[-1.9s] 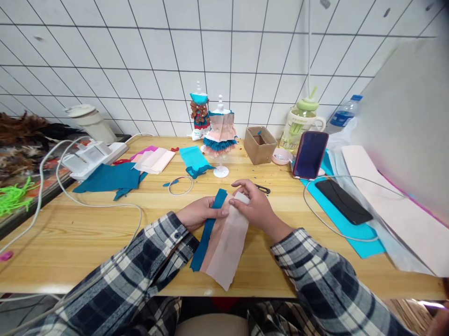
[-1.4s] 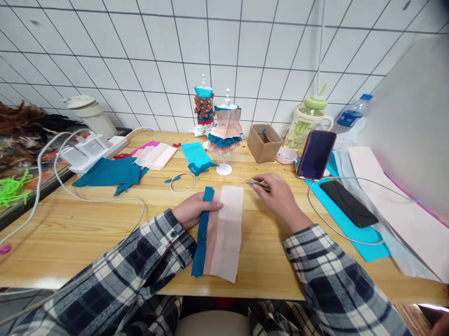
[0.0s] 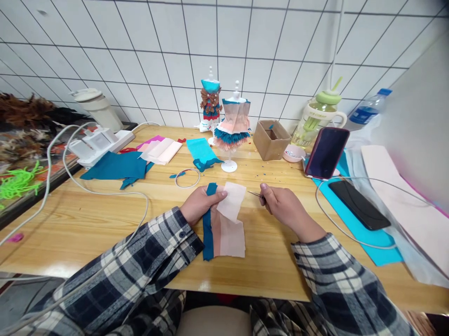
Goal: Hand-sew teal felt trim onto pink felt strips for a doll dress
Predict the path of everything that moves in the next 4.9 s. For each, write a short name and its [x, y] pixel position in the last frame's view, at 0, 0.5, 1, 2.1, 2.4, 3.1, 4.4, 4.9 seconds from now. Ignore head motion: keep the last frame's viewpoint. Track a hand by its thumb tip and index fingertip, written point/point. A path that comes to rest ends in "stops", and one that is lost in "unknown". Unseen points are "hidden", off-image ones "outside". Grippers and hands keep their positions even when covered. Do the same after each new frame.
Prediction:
black thread snips: [259, 197] [253, 199] [252, 199] [248, 198] [247, 198] [245, 200] [242, 198] [241, 199]
left hand: [230, 194]/[229, 197] [233, 195]/[232, 199] [234, 196]/[231, 200] [236, 198]/[231, 204] [235, 198]/[232, 203] [237, 200]/[229, 207] [237, 200]/[235, 204] [236, 200]/[230, 206]
right hand: [261, 186]/[263, 207] [254, 190]/[256, 206] [252, 191]/[255, 206] [250, 191]/[251, 204] [249, 192]/[251, 203] [247, 193]/[249, 205] [243, 194]/[244, 204] [243, 194]/[244, 205]

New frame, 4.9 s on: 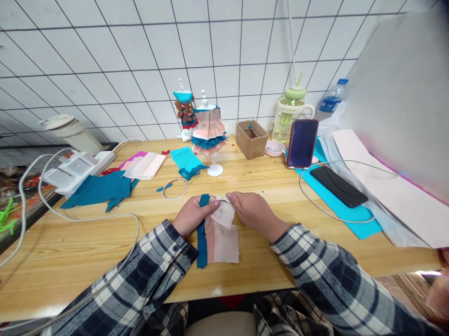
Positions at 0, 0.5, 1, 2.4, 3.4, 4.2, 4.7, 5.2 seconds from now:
pink fabric panel with teal trim: [217, 231] [218, 231] [218, 231] [217, 231] [221, 232] [221, 235] stops
small pale pink fabric offcut: hidden hidden hidden hidden hidden [224, 202] [224, 204] [220, 214]

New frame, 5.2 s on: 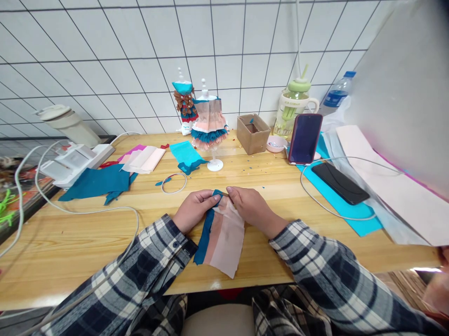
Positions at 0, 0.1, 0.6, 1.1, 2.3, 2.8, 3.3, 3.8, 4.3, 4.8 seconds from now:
small pale pink fabric offcut: [220, 209] [215, 216] [218, 219] stops
left hand: [224, 198]/[226, 200] [223, 197]/[225, 201] [224, 199]/[226, 202] [225, 199]/[225, 205] [226, 202]/[227, 207] [225, 200]/[228, 203] [225, 200]/[228, 202] [225, 200]/[228, 203] [227, 202]/[228, 207] [227, 203]/[226, 210]

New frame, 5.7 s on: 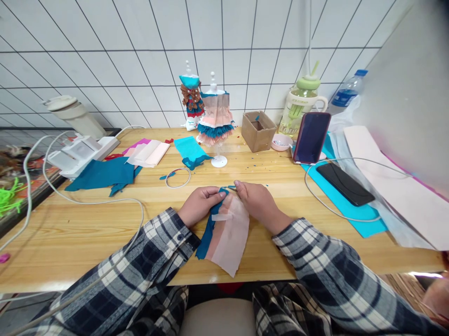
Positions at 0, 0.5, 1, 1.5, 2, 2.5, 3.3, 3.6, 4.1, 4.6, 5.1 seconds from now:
pink fabric panel with teal trim: [225, 231] [227, 214] [227, 207] [222, 202] [224, 201] [223, 200] [223, 192] [222, 188] [218, 189] stops
black thread snips: [234, 189] [251, 182] [257, 185] [257, 185] [249, 186] [249, 187] [263, 188] stops
small pale pink fabric offcut: [222, 217] [223, 211] [224, 203] [228, 202] [252, 169] [254, 176] stops
left hand: [228, 193]/[228, 199] [222, 190]/[218, 181] [221, 191]/[212, 173] [213, 190]/[211, 172] [222, 201]/[221, 184] [227, 212]/[232, 191] [215, 212]/[214, 202] [209, 200]/[211, 201] [208, 199]/[210, 201] [211, 204]/[211, 203] [213, 201]/[212, 204]
right hand: [236, 183]/[238, 196] [245, 184]/[243, 179] [229, 204]/[227, 199] [233, 201]/[228, 200] [257, 178]/[252, 168] [249, 191]/[250, 189] [227, 214]/[226, 199] [230, 208]/[232, 198] [236, 207]/[234, 201] [228, 202]/[229, 202] [225, 209]/[225, 200]

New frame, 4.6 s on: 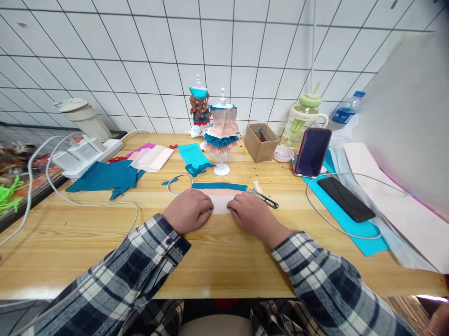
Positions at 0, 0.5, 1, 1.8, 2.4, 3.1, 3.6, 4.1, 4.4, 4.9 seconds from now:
left hand: [212, 212]/[212, 211] [215, 210]/[213, 212] [209, 209]/[213, 210] [208, 206]/[203, 207] [216, 207]/[215, 194] [239, 247]/[241, 213] unknown
right hand: [230, 211]/[230, 211] [226, 219]/[226, 209] [244, 211]/[237, 211] [241, 208]/[245, 212] [242, 210]/[245, 212] [249, 212]/[253, 213] [255, 210]/[260, 210] [258, 205]/[257, 200] [243, 211]/[239, 211] [251, 209]/[249, 212]

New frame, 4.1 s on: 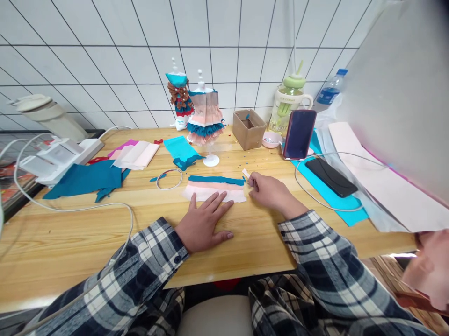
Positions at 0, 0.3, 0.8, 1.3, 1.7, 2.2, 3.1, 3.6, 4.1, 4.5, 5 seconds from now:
left hand: [234, 236]/[234, 203] [215, 217]/[215, 189] [197, 203]/[194, 205] [199, 202]/[188, 202] [196, 203]/[186, 198] [197, 205]/[193, 197] [205, 206]/[209, 207] [209, 206]/[208, 203] [204, 204]/[204, 202] [198, 197]/[200, 197] [194, 199]/[193, 201]
right hand: [249, 192]/[248, 187] [234, 199]/[231, 200] [243, 197]/[240, 200] [241, 198]/[237, 198] [215, 230]/[206, 204] [216, 228]/[205, 200] [232, 206]/[228, 202] [232, 200]/[232, 203] [233, 200]/[232, 203] [236, 197]/[233, 196] [236, 199]/[234, 202]

